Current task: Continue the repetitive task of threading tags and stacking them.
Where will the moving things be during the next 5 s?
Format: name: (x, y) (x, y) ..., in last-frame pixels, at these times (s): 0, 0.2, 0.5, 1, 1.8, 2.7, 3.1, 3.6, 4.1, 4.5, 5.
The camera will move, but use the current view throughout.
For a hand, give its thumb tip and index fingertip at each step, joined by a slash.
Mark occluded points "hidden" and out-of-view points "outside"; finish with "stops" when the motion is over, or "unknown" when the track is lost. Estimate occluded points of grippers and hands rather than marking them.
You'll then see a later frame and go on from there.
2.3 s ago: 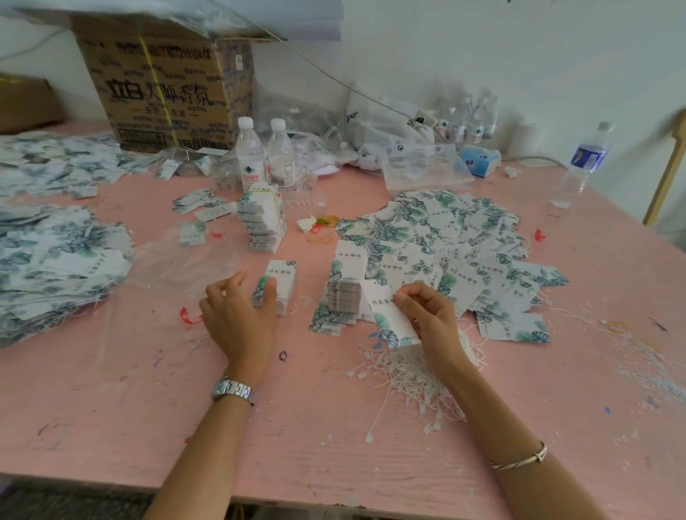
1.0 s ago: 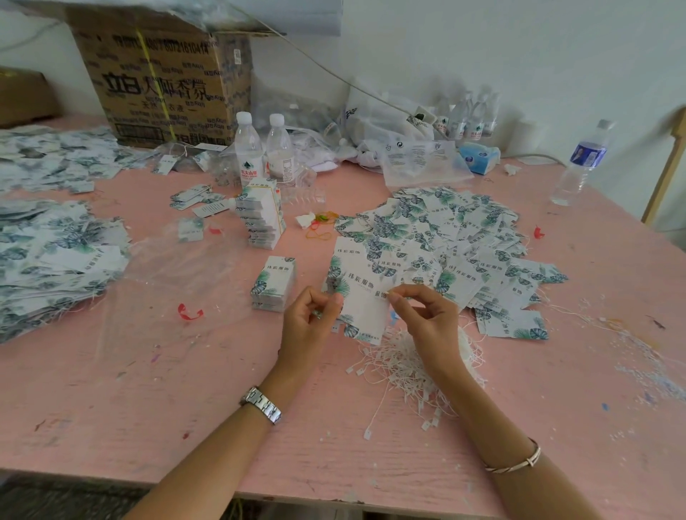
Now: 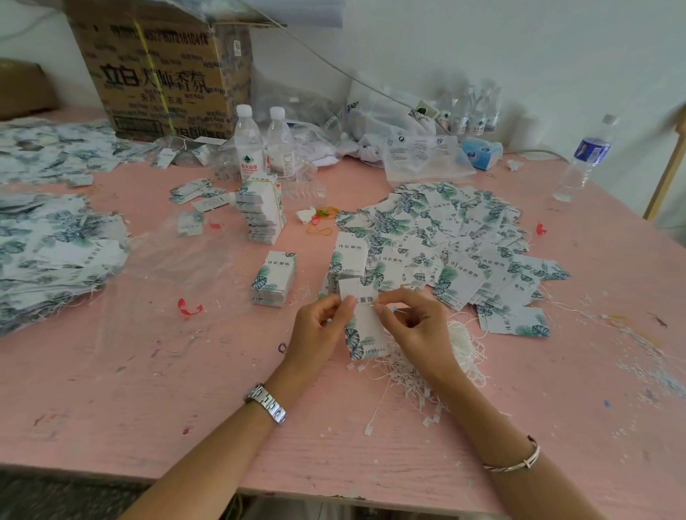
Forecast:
leaf-print paper tag: (368, 324) (363, 321) (369, 328) (373, 332) (370, 337) (358, 349) (360, 337) (361, 330) stops
translucent leaf-print tag: (361, 316) (360, 316) (368, 325) (372, 330) (370, 335) (357, 349) (359, 337) (359, 330) (365, 322) stops
white tag string: (392, 307) (392, 299) (392, 297) (392, 300) (385, 304) (370, 311) (379, 302) (375, 298) (382, 294) (386, 296) (378, 299)
left hand: (355, 295)/(355, 315) (350, 298)/(356, 307) (360, 303)/(368, 308) (365, 309)/(370, 316) (371, 312)/(374, 316) (360, 311)/(357, 310) (345, 302)/(344, 304) (330, 294)/(328, 297) (331, 288)/(331, 286) (349, 295)/(350, 286) (364, 304)/(366, 299)
right hand: (379, 303)/(376, 305) (383, 295)/(378, 297) (388, 291)/(386, 295) (378, 298)/(380, 298) (378, 312)/(376, 305) (369, 314)/(365, 312) (404, 297)/(403, 292) (403, 289)/(402, 283) (424, 278)/(419, 272) (419, 282)/(413, 288) (398, 297)/(386, 287)

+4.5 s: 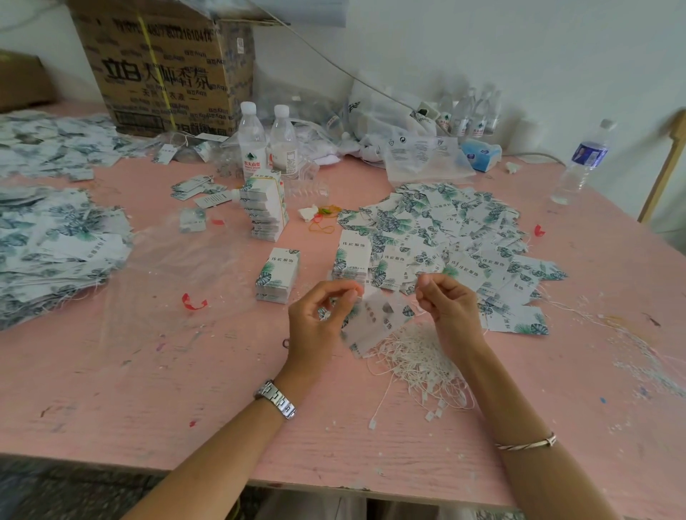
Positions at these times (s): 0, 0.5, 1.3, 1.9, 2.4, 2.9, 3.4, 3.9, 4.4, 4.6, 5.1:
leaf-print paper tag: (375, 322) (370, 323) (366, 334) (366, 332) (366, 336) (367, 344) (365, 345) (366, 334) (374, 324) (373, 331) (371, 324)
translucent leaf-print tag: (373, 322) (370, 321) (366, 332) (366, 330) (366, 334) (367, 342) (365, 343) (366, 333) (374, 323) (373, 329) (370, 323)
white tag string: (390, 293) (382, 296) (380, 304) (377, 307) (377, 307) (380, 319) (378, 319) (384, 304) (405, 291) (411, 283) (414, 283)
left hand: (354, 292)/(355, 282) (368, 301)/(371, 295) (373, 307)/(375, 303) (371, 307)/(373, 306) (375, 307)/(377, 307) (376, 317)/(374, 316) (374, 317)/(370, 317) (377, 310)/(370, 305) (355, 308)/(366, 298) (360, 313)/(371, 302) (363, 305)/(365, 301)
right hand: (422, 280)/(417, 285) (402, 294)/(390, 284) (384, 304)/(381, 292) (380, 306)/(379, 302) (380, 307)/(378, 299) (378, 318)/(377, 315) (377, 316)/(375, 312) (390, 301)/(387, 296) (412, 287)/(412, 281) (420, 280)/(418, 275) (420, 280)/(421, 273)

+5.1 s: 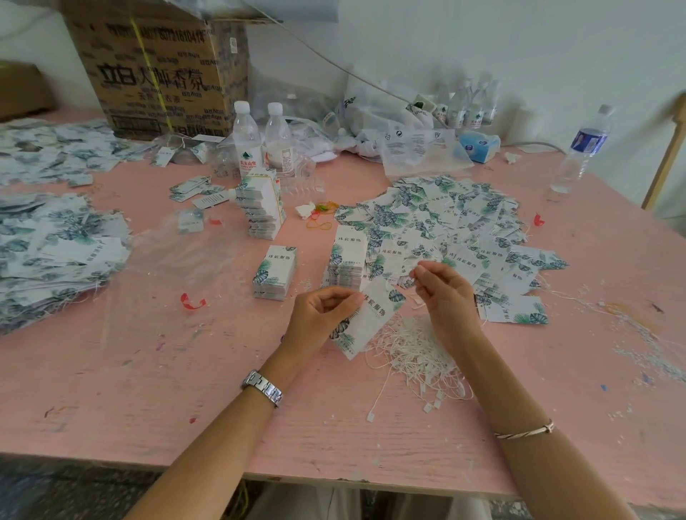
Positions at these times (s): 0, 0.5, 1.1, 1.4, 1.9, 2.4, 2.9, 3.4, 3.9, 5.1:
leaf-print paper tag: (368, 317) (352, 305) (351, 285) (408, 247) (487, 270) (497, 276) hidden hidden hidden hidden
translucent leaf-print tag: (367, 316) (352, 299) (349, 282) (407, 245) (487, 268) (497, 274) hidden hidden hidden hidden
white tag string: (411, 276) (377, 288) (370, 287) hidden hidden hidden hidden hidden hidden hidden
white tag string: hidden hidden hidden hidden hidden hidden (366, 310) (366, 305) (375, 279) (385, 305)
left hand: (359, 299)/(361, 294) (341, 279)/(339, 277) (332, 276)/(331, 280) (318, 271)/(331, 286) (339, 281)/(347, 294) (358, 330)/(353, 322) (355, 309)/(350, 303) (350, 287)/(345, 285) (329, 279)/(324, 274) (379, 310)/(381, 293)
right hand: (416, 272)/(417, 266) (374, 292)/(382, 288) (372, 299)/(371, 296) (429, 265)/(426, 256) (481, 284)/(479, 291) (457, 277)/(462, 268) (410, 283)/(405, 284) (373, 309)/(378, 312) (417, 279)/(421, 291) (387, 301)/(387, 310)

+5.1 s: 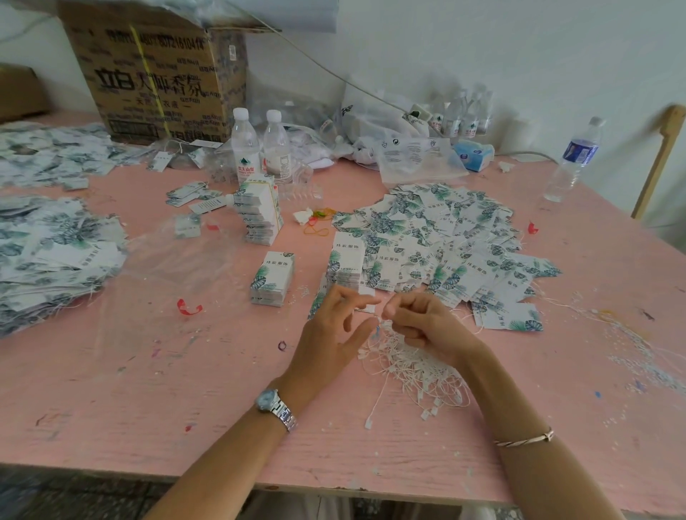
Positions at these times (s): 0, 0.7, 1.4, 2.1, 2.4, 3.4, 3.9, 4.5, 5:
leaf-print paper tag: (346, 255) (346, 255) (346, 255) (367, 289) (380, 289) (377, 297) (375, 300) (375, 296) (374, 303)
translucent leaf-print tag: (273, 271) (273, 271) (273, 271) (273, 271) (273, 271) (272, 268) (254, 262) (350, 277) (369, 293)
white tag string: (383, 312) (384, 309) (389, 301) (394, 278) (405, 281) (407, 287) (406, 288) stops
left hand: (377, 317)/(378, 300) (340, 287)/(340, 273) (343, 274)/(344, 269) (384, 316)/(375, 314) (279, 258)/(250, 248) (253, 261)/(252, 271) (240, 257)/(242, 265) (338, 274)/(337, 288) (361, 289)/(358, 300)
right hand: (384, 308)/(384, 317) (383, 309)/(385, 310) (387, 299)/(388, 302) (381, 274)/(380, 279) (394, 277)/(392, 280) (388, 282)/(387, 287) (388, 284)/(387, 289) (393, 281)/(392, 283) (390, 281)/(390, 284)

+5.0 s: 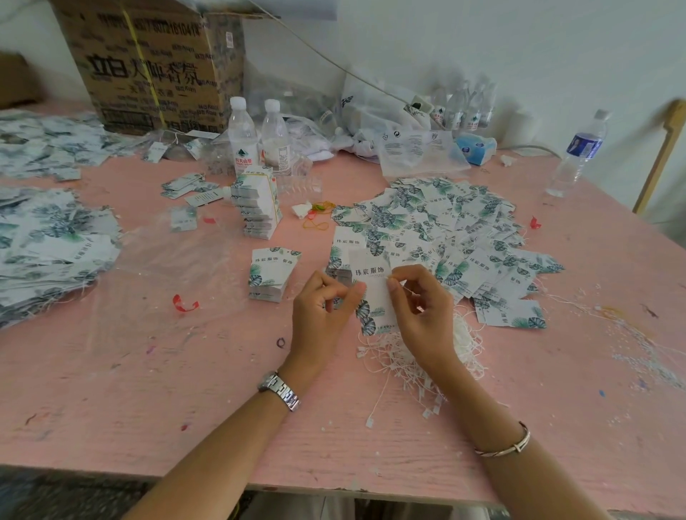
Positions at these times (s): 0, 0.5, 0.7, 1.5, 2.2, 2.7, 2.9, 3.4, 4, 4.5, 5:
leaf-print paper tag: (376, 299) (377, 297) (377, 295) (392, 307) (393, 310) (394, 311) (394, 311) (395, 311) (400, 317) (396, 328) (369, 335)
translucent leaf-print tag: (371, 289) (375, 292) (376, 292) (392, 305) (393, 308) (394, 309) (394, 309) (395, 309) (400, 315) (396, 326) (368, 334)
white tag string: (409, 289) (411, 290) (412, 289) (414, 279) (414, 278) (416, 276) (416, 275) (416, 276) (419, 279) (400, 283) (383, 293)
left hand: (362, 285)/(359, 296) (366, 290)/(359, 300) (365, 288)/(363, 299) (381, 300)/(383, 308) (380, 300)/(378, 311) (382, 303)/(381, 312) (383, 304)/(381, 312) (384, 303)/(381, 311) (389, 310)/(387, 321) (393, 309)/(387, 304) (375, 294)/(370, 285)
right hand: (393, 277)/(392, 279) (394, 276)/(394, 280) (396, 274)/(395, 278) (401, 281)/(395, 268) (401, 285)/(396, 271) (401, 289)/(396, 274) (401, 285)/(397, 273) (401, 286)/(400, 273) (401, 286)/(399, 272) (395, 298)/(395, 283) (379, 301)/(380, 292)

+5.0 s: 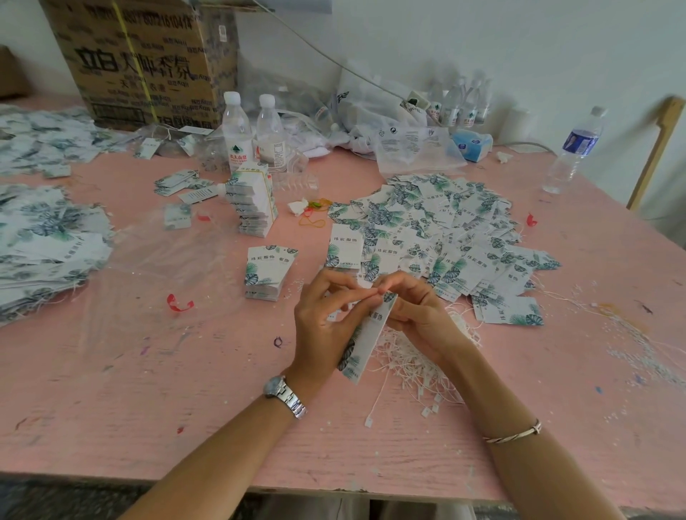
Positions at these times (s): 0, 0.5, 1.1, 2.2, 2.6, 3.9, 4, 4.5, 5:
leaf-print paper tag: (368, 335) (372, 337) (370, 332) (380, 340) (378, 344) (375, 352) (375, 353) (373, 354) (369, 354)
translucent leaf-print tag: (367, 333) (371, 336) (369, 330) (370, 315) (373, 322) (378, 336) (378, 337) (376, 338) (372, 337)
left hand: (373, 292)/(368, 283) (376, 293)/(371, 288) (347, 289)/(343, 297) (360, 285)/(359, 273) (368, 294)/(367, 288) (377, 306)/(375, 306) (375, 307)/(375, 305) (374, 308)/(374, 307) (373, 293)/(377, 281)
right hand: (377, 299)/(378, 290) (376, 298)/(374, 290) (402, 279)/(399, 278) (401, 278)/(389, 265) (381, 284)/(377, 290) (378, 294)/(375, 299) (377, 296)/(374, 300) (376, 297)/(373, 303) (391, 280)/(387, 286)

